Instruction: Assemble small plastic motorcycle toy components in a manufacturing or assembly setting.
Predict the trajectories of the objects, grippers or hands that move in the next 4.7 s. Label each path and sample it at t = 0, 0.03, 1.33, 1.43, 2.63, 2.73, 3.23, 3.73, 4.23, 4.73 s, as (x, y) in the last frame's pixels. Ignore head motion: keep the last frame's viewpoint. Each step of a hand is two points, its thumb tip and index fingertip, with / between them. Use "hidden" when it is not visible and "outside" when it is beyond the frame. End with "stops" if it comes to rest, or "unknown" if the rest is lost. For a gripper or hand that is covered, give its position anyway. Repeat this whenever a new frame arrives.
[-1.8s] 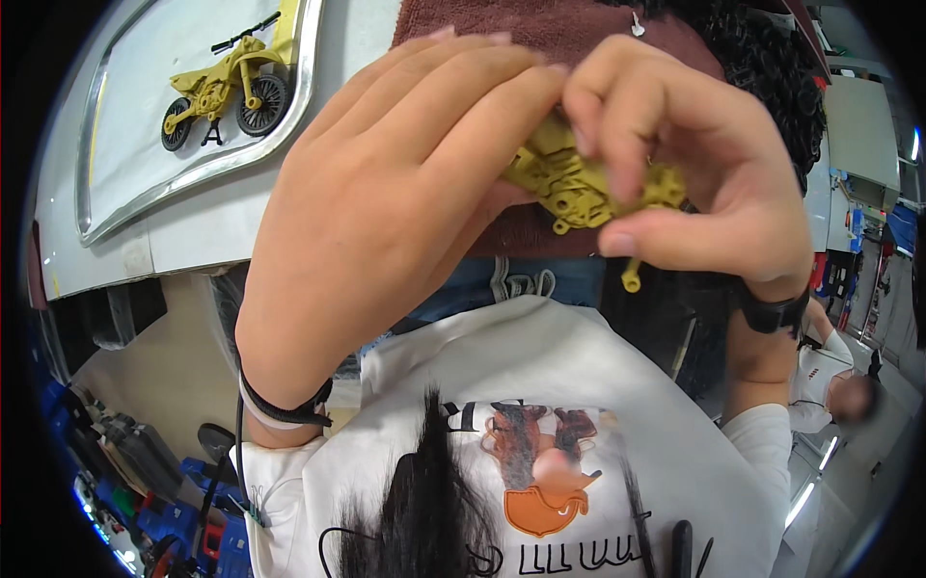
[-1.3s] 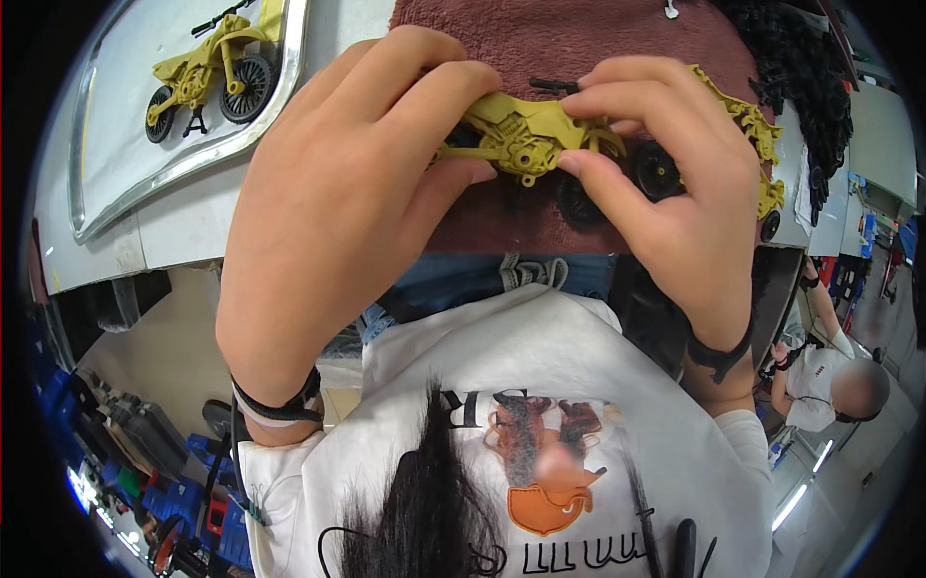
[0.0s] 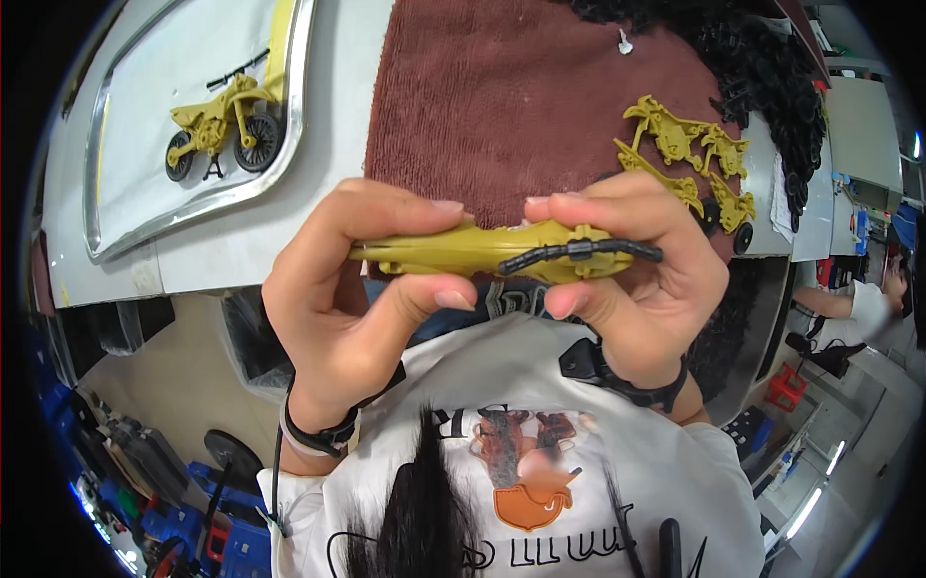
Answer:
yellow toy motorcycle body with wheels: (499, 241) (501, 240) (524, 278) (530, 285) (578, 333) (576, 337) (597, 398) (573, 282) (555, 280) (513, 347)
yellow motorcycle half shell: (485, 260) (486, 260) (522, 304) (526, 312) (577, 299) (576, 311) (598, 387) (583, 292) (552, 295) (525, 365)
left hand: (476, 296)/(438, 217) (476, 296)/(439, 216) (514, 358)/(469, 223) (507, 363)/(462, 233) (507, 316)/(510, 284) (502, 319)/(516, 298) (504, 382)/(540, 368) (500, 388)/(486, 221) (558, 355)/(513, 253) (560, 398)/(525, 325)
right hand: (532, 311)/(563, 201) (535, 306)/(563, 199) (558, 316)/(596, 237) (560, 325)/(596, 243) (507, 345)/(533, 262) (514, 353)/(539, 274) (521, 387)/(550, 348) (535, 309)/(557, 209) (533, 303)/(552, 251) (528, 328)/(546, 288)

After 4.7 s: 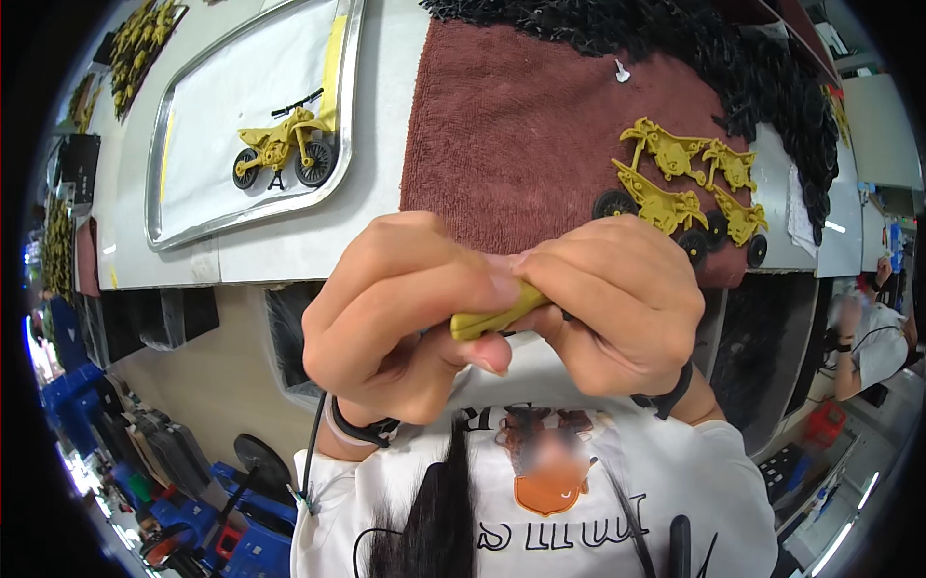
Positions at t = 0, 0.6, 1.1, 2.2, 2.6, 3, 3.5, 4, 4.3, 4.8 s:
yellow toy motorcycle body with wheels: (499, 309) (202, 94) (270, 99) stops
yellow motorcycle half shell: (503, 318) (205, 97) (272, 100) stops
yellow toy motorcycle body with wheels: (663, 207) (663, 207) (663, 207) (663, 207) (663, 207) (663, 207) (663, 207) (663, 207) (571, 209) (549, 204)
black toy handlebar: hidden hidden hidden hidden hidden (727, 119) (716, 114) (687, 212) (630, 222) (694, 201)
small black toy kickstand: hidden hidden hidden hidden hidden (517, 59) (474, 248) (504, 302) (525, 309) (532, 255)
left hand: (536, 352)/(499, 280) (147, 116)/(165, 97) (241, 93)/(246, 81) (586, 50)/(591, 35) (570, 51)/(575, 39) (528, 40)/(529, 21) (464, 240)/(465, 236) (514, 306)/(494, 306) (533, 319)/(507, 316) (531, 271)/(508, 275)
right hand: (526, 309)/(529, 263) (558, 282)/(574, 190) (603, 279)/(588, 251) (664, 263)/(671, 224) (784, 178)/(777, 154) (732, 120)/(737, 115) (725, 117)/(728, 108) (706, 210)/(665, 180) (637, 231)/(616, 191) (651, 208)/(664, 186)

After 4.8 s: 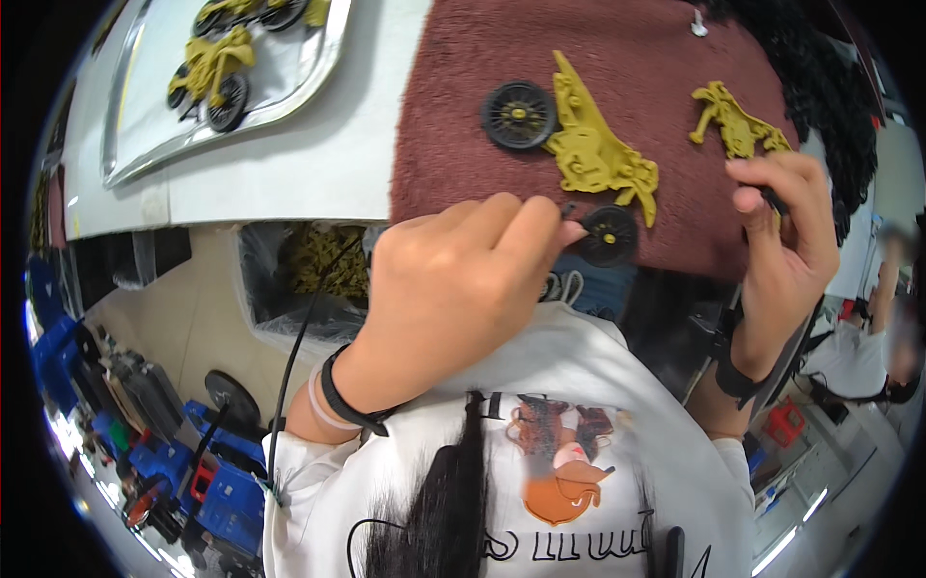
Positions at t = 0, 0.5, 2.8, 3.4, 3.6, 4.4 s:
yellow toy motorcycle body with wheels: (593, 152) (593, 152) (616, 173) (633, 181) (632, 182) (615, 175)
yellow motorcycle half shell: (738, 127) (738, 127) (607, 153) (624, 158) (627, 159) (610, 195)
black toy handlebar: (771, 198) (745, 172) (647, 112) (647, 115) (641, 115) (686, 141)
left hand: (559, 232)/(531, 234) (553, 210)/(539, 205) (547, 165)/(608, 105) (561, 168)/(621, 117) (560, 174)/(615, 123) (569, 197)/(575, 130)
right hand: (722, 190)/(739, 168) (723, 175)/(728, 149) (659, 172)/(669, 123) (653, 164)/(666, 126) (661, 164)/(670, 129) (663, 211)/(709, 114)

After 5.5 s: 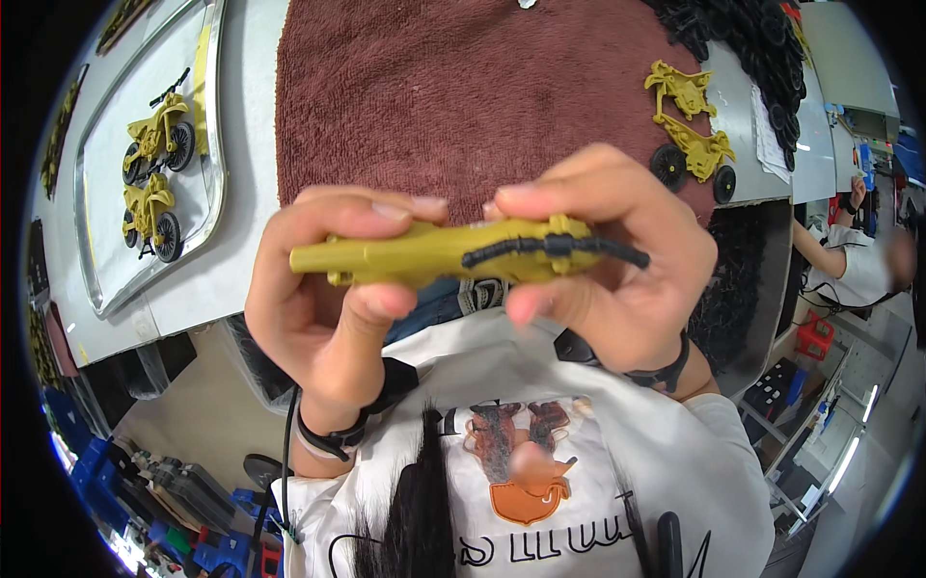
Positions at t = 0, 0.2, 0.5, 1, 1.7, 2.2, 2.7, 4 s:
yellow toy motorcycle body with wheels: (449, 241) (444, 230) (474, 233) (591, 167) (567, 289) (581, 212) hidden (171, 55)
yellow motorcycle half shell: (441, 263) (442, 255) (472, 257) (594, 196) (572, 269) (585, 230) hidden (171, 55)
black toy handlebar: (557, 246) (562, 235) (588, 241) hidden hidden hidden hidden hidden
small black toy kickstand: hidden hidden hidden (459, 213) (465, 286) (450, 239) hidden hidden
left hand: (409, 304)/(373, 201) (407, 297)/(370, 189) (442, 298)/(401, 185) (493, 249)/(451, 162) (478, 292)/(476, 251) (472, 309)/(445, 191) unknown
right hand: (498, 333)/(509, 187) (511, 343)/(513, 179) (552, 311)/(535, 180) (555, 240)/(552, 122) (476, 314)/(488, 231) (484, 295)/(496, 140) (508, 296)/(528, 62) (707, 191)/(707, 148)

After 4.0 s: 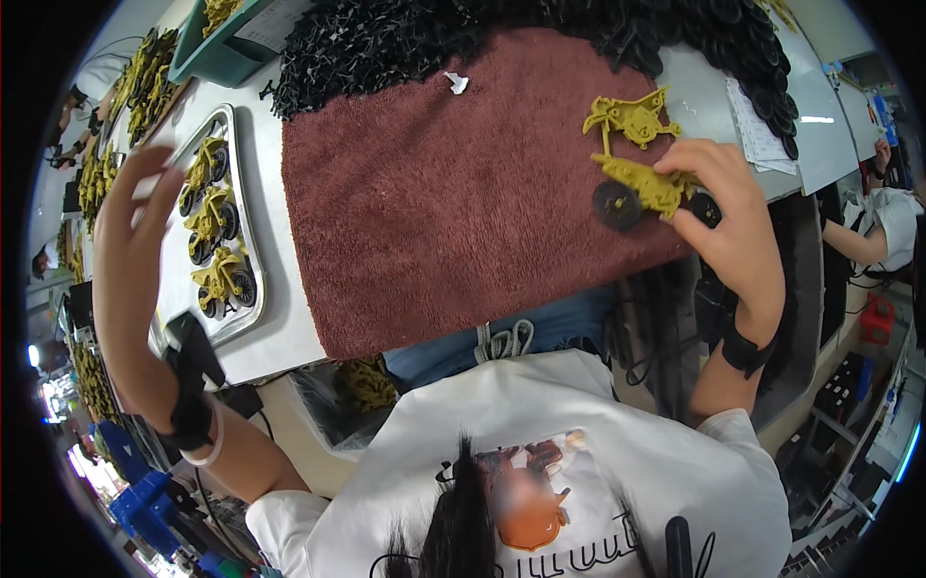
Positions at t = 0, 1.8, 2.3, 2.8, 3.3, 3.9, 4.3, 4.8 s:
yellow toy motorcycle body with wheels: (654, 189) (470, 210) stops
black toy handlebar: hidden (629, 108) (555, 177) (523, 186) (534, 189) (535, 191) (523, 195) (538, 207)
small black toy kickstand: hidden hidden (338, 156) hidden hidden hidden (402, 285) (468, 260)
left hand: (196, 163)/(190, 142) (370, 62)/(351, 73) (317, 152)/(326, 143) (358, 290)/(341, 285) (439, 312)/(434, 304) (363, 277)/(358, 272) (402, 285)/(391, 297) (474, 270)/(453, 283)
right hand: (685, 214)/(674, 171) (649, 144)/(617, 77) (564, 185)/(564, 169) (527, 203)/(531, 186) (532, 209)/(536, 191) (532, 213)/(536, 196) (519, 215)/(526, 191) (543, 221)/(540, 201)

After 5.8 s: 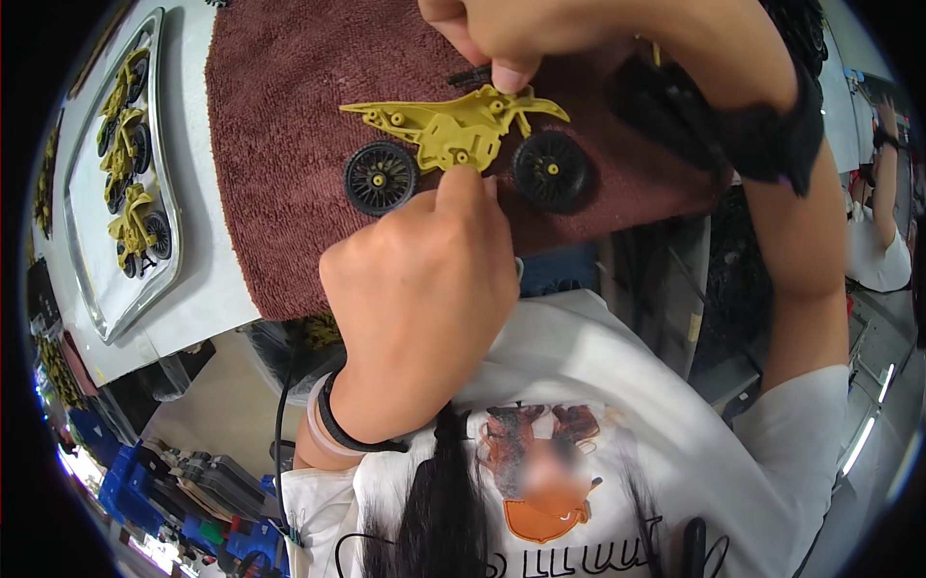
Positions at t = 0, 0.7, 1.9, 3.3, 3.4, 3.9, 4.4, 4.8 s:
yellow toy motorcycle body with wheels: (457, 133) (457, 133) (494, 158) (468, 148) (496, 153) (545, 196) (520, 175) (459, 170)
yellow motorcycle half shell: hidden (689, 79) (469, 144) (475, 179) (493, 182) (541, 222) (517, 196) (449, 196)
black toy handlebar: (475, 75) (496, 76) (484, 81) (591, 101) (592, 136) hidden hidden hidden
small black toy kickstand: hidden hidden (480, 205) (448, 247) (445, 250) (438, 233) hidden hidden
left hand: (484, 188)/(453, 231) (468, 278)/(474, 248) (436, 191)/(446, 108) (465, 284)/(398, 148) (488, 307)/(428, 182) (484, 274)/(444, 202) (464, 265)/(436, 207) (436, 265)/(410, 176)
right hand: (506, 65)/(536, 38) (697, 93)/(660, 49) (524, 140)/(519, 98) (577, 196)/(568, 103) (569, 211)/(550, 113) (488, 277)/(494, 163) (495, 274)/(531, 109) (441, 292)/(455, 84)

